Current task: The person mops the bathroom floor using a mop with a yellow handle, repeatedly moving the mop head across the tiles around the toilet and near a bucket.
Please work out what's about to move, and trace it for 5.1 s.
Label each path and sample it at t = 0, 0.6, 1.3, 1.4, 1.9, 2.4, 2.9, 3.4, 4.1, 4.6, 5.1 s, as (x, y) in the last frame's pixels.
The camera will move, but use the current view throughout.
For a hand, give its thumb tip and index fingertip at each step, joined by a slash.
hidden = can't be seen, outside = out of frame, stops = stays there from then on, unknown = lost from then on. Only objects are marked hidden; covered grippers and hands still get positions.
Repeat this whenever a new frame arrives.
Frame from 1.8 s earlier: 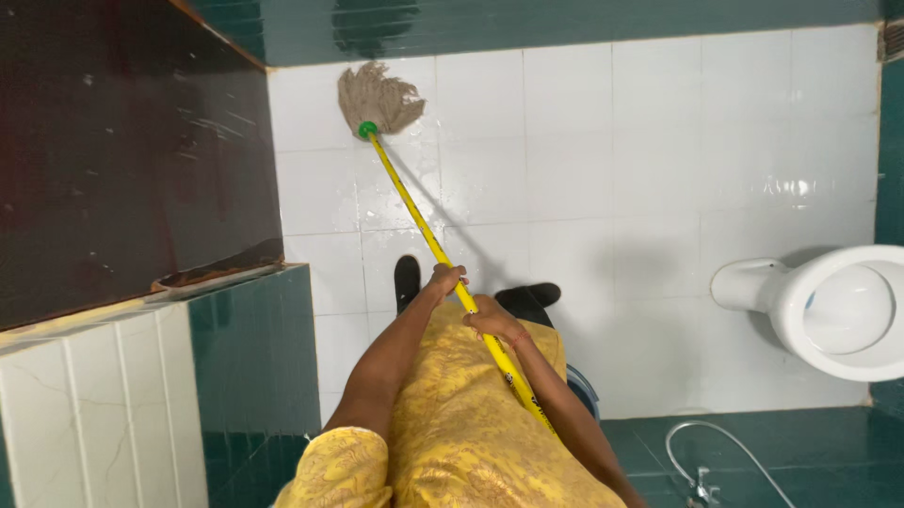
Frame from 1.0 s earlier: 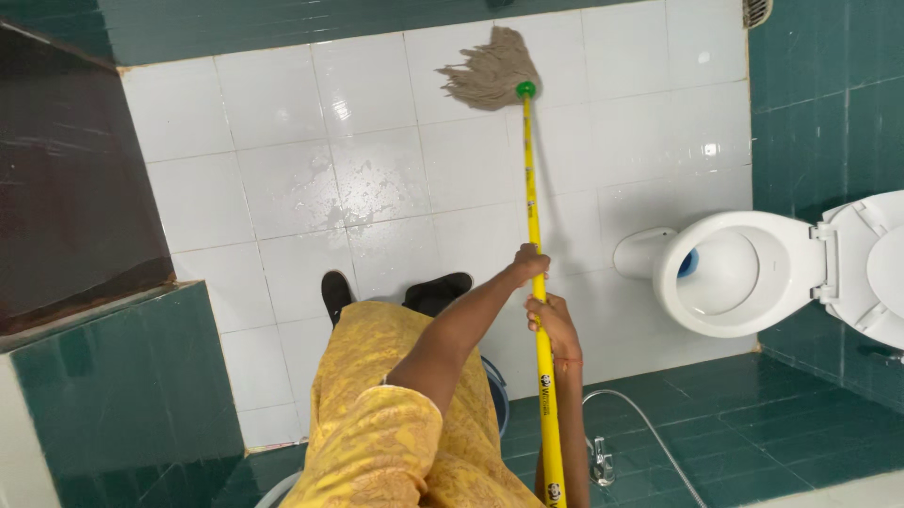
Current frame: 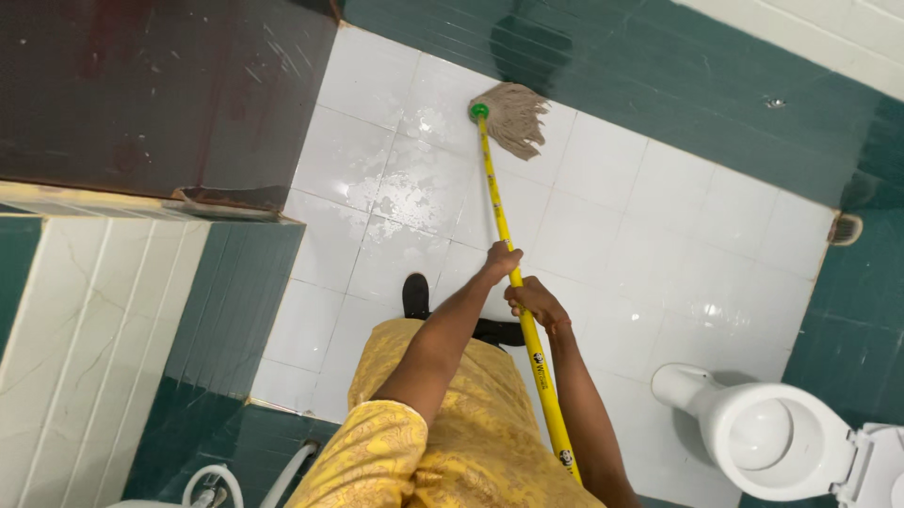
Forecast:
yellow-handled string mop: (500, 216) (405, 216) (466, 241) (487, 244) (606, 277) (641, 317) (569, 250) (427, 178) (411, 218) (449, 247) (553, 260)
left hand: (523, 250)/(512, 253) (442, 238)/(445, 246) (505, 282)/(498, 286) (522, 288)/(513, 292) (609, 340)/(595, 337) (625, 371)/(612, 364) (573, 305)/(559, 303) (460, 212)/(450, 217) (456, 254)/(458, 258) (485, 281)/(483, 289) (568, 315)/(552, 313)
right hand: (505, 292)/(509, 296) (449, 291)/(456, 283) (521, 339)/(524, 336) (536, 347)/(538, 343) (605, 384)/(605, 385) (610, 396)/(610, 400) (554, 340)/(559, 344) (453, 256)/(459, 258) (472, 307)/(477, 299) (500, 336)/(501, 333) (580, 366)/(579, 364)

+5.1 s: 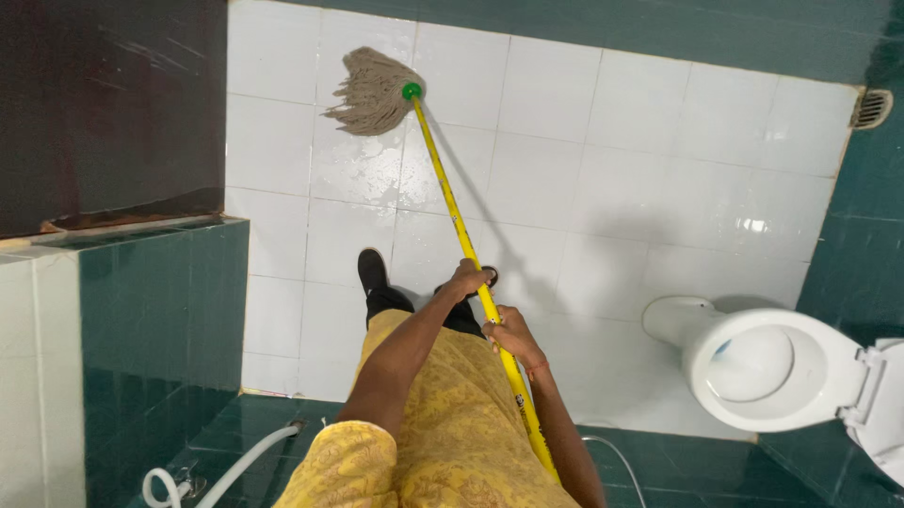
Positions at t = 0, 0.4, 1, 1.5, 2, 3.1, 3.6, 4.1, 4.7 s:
yellow-handled string mop: (456, 216) (558, 233) (504, 229) (346, 173) (261, 152) (370, 228) (530, 230) (622, 293) (634, 236)
left hand: (491, 271)/(477, 271) (559, 305)/(544, 293) (516, 296)/(502, 287) (397, 224)/(383, 222) (324, 175)/(326, 183) (434, 271)/(423, 275) (537, 304)/(515, 288) (590, 353)/(571, 328) (607, 288)/(588, 270)
right hand: (485, 328)/(486, 325) (535, 348)/(536, 343) (478, 338)/(477, 342) (364, 276)/(370, 282) (308, 232)/(318, 229) (437, 326)/(439, 322) (515, 351)/(513, 346) (557, 371)/(558, 371) (581, 303)/(579, 306)

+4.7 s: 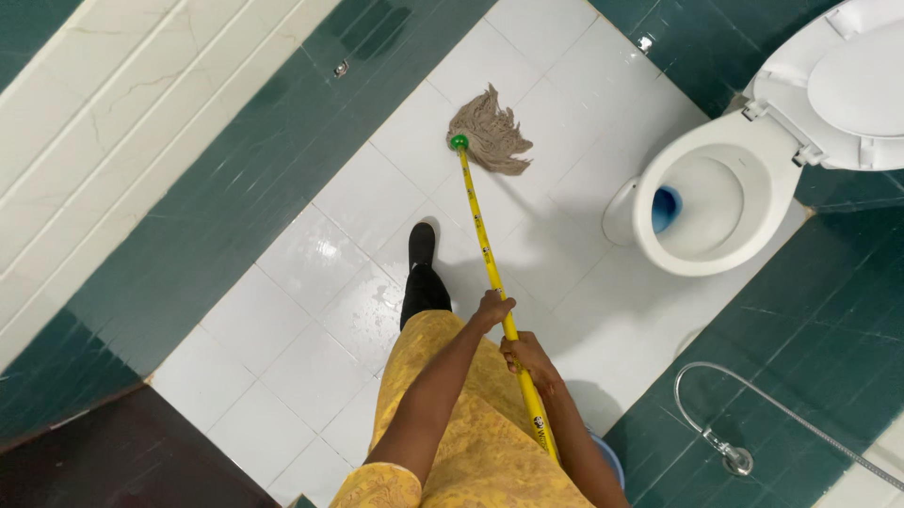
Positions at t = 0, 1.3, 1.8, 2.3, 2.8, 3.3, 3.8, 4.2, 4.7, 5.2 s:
yellow-handled string mop: (487, 254) (466, 188) (467, 291) (506, 231) (548, 140) (512, 229) (499, 300) (546, 227) (587, 173) (522, 263)
left hand: (518, 300)/(499, 297) (471, 258)/(466, 257) (461, 370)/(449, 369) (501, 295)/(490, 301) (505, 180)/(501, 189) (504, 289)/(496, 300) (483, 370)/(460, 384) (533, 274)/(523, 288) (533, 219)/(524, 229) (503, 333)/(491, 338)
right hand: (502, 346)/(503, 348) (443, 268)/(446, 268) (429, 382)/(427, 379) (474, 300)/(474, 303) (526, 173)/(528, 178) (475, 308)/(475, 306) (448, 385)/(451, 388) (504, 285)/(505, 287) (549, 216)/(550, 219) (474, 344)/(472, 341)

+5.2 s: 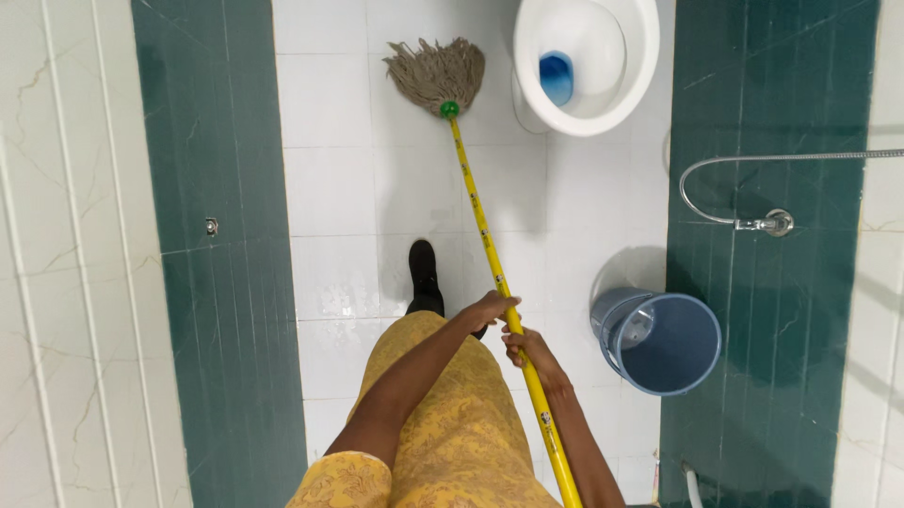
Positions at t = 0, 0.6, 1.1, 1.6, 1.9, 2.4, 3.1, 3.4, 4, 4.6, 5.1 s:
yellow-handled string mop: (484, 234) (487, 230) (459, 121) (420, 155) (403, 208) (395, 252) (331, 108) (341, 131) (428, 232) (396, 153) (409, 144)
left hand: (519, 297)/(515, 306) (517, 280)/(511, 295) (495, 163)/(495, 175) (470, 200)/(474, 210) (457, 245)/(463, 252) (449, 274)/(456, 284) (384, 129)/(392, 147) (399, 163)/(403, 177) (484, 274)/(483, 283) (436, 192)/(438, 202) (431, 192)/(434, 197)
right hand: (504, 337)/(501, 332) (501, 331)/(506, 307) (474, 198)/(469, 184) (454, 244)/(450, 230) (451, 302)/(444, 279) (452, 333)/(447, 299) (373, 172)/(371, 163) (381, 204)/(378, 192) (471, 331)/(466, 309) (424, 227)/(423, 219) (434, 212)/(433, 193)

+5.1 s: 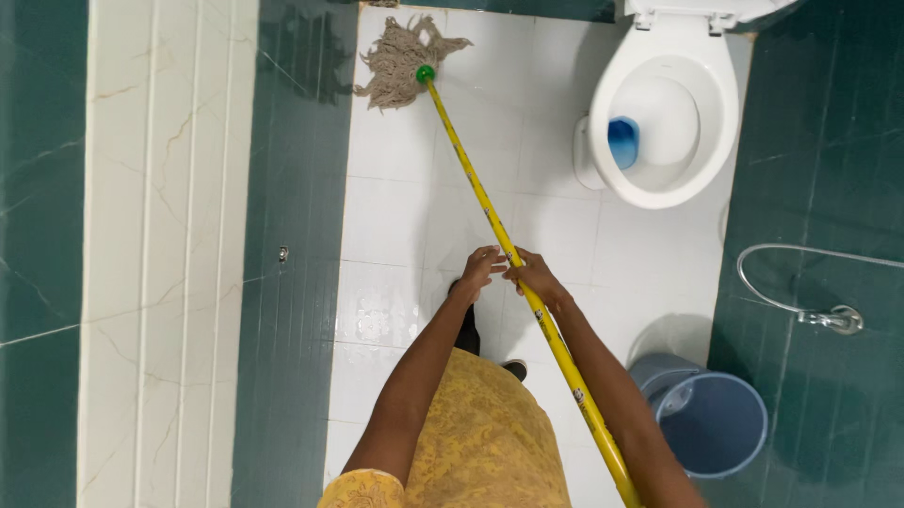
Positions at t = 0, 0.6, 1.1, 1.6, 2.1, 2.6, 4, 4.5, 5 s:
yellow-handled string mop: (484, 202) (533, 300) (528, 223) (490, 146) (516, 214) (546, 343) (562, 207) (562, 239) (566, 268)
left hand: (497, 248)/(497, 251) (564, 359)/(561, 364) (548, 277)/(545, 279) (477, 237)/(483, 242) (528, 263)/(520, 265) (567, 406)/(561, 405) outside outside outside
right hand: (505, 274)/(503, 253) (558, 413)/(560, 379) (544, 307)/(543, 280) (496, 217)/(504, 190) (529, 294)/(527, 269) (561, 458)/(561, 425) (551, 244)/(554, 231) (553, 274)/(560, 251) (560, 312)/(560, 294)

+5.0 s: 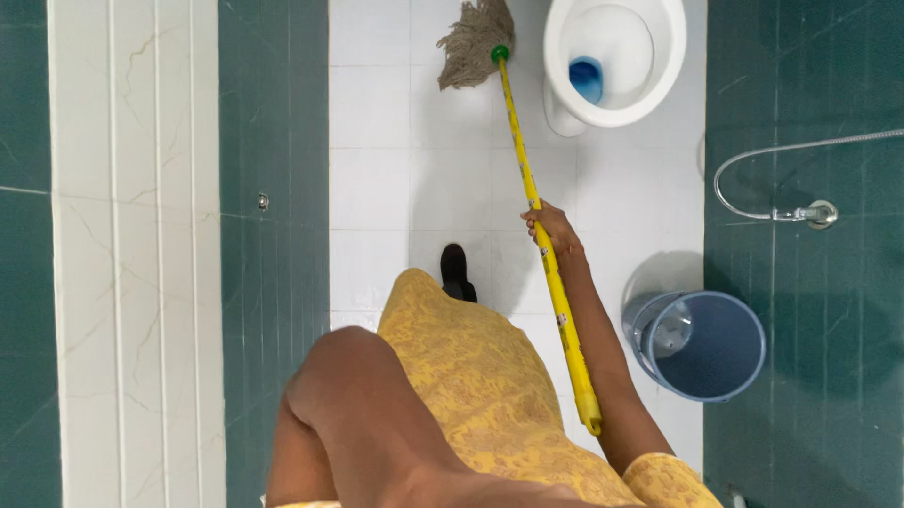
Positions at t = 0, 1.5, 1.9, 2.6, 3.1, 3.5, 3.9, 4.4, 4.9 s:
yellow-handled string mop: (525, 172) (524, 255) (508, 223) (490, 137) (504, 244) (499, 283) (448, 231) (382, 201) (425, 227)
left hand: outside/(600, 497) (551, 333)/(535, 303) (530, 287)/(535, 302) (468, 229)/(480, 231) (534, 290)/(533, 299) (538, 320)/(533, 336) (485, 258)/(484, 272) (412, 226)/(417, 239) (464, 267)/(455, 273)
right hand: (524, 215)/(525, 202) (538, 339)/(530, 330) (516, 291)/(510, 281) (487, 193)/(492, 175) (522, 367)/(529, 330) (557, 421)/(557, 376) (505, 334)/(502, 298) (429, 290)/(431, 258) (468, 326)/(469, 293)

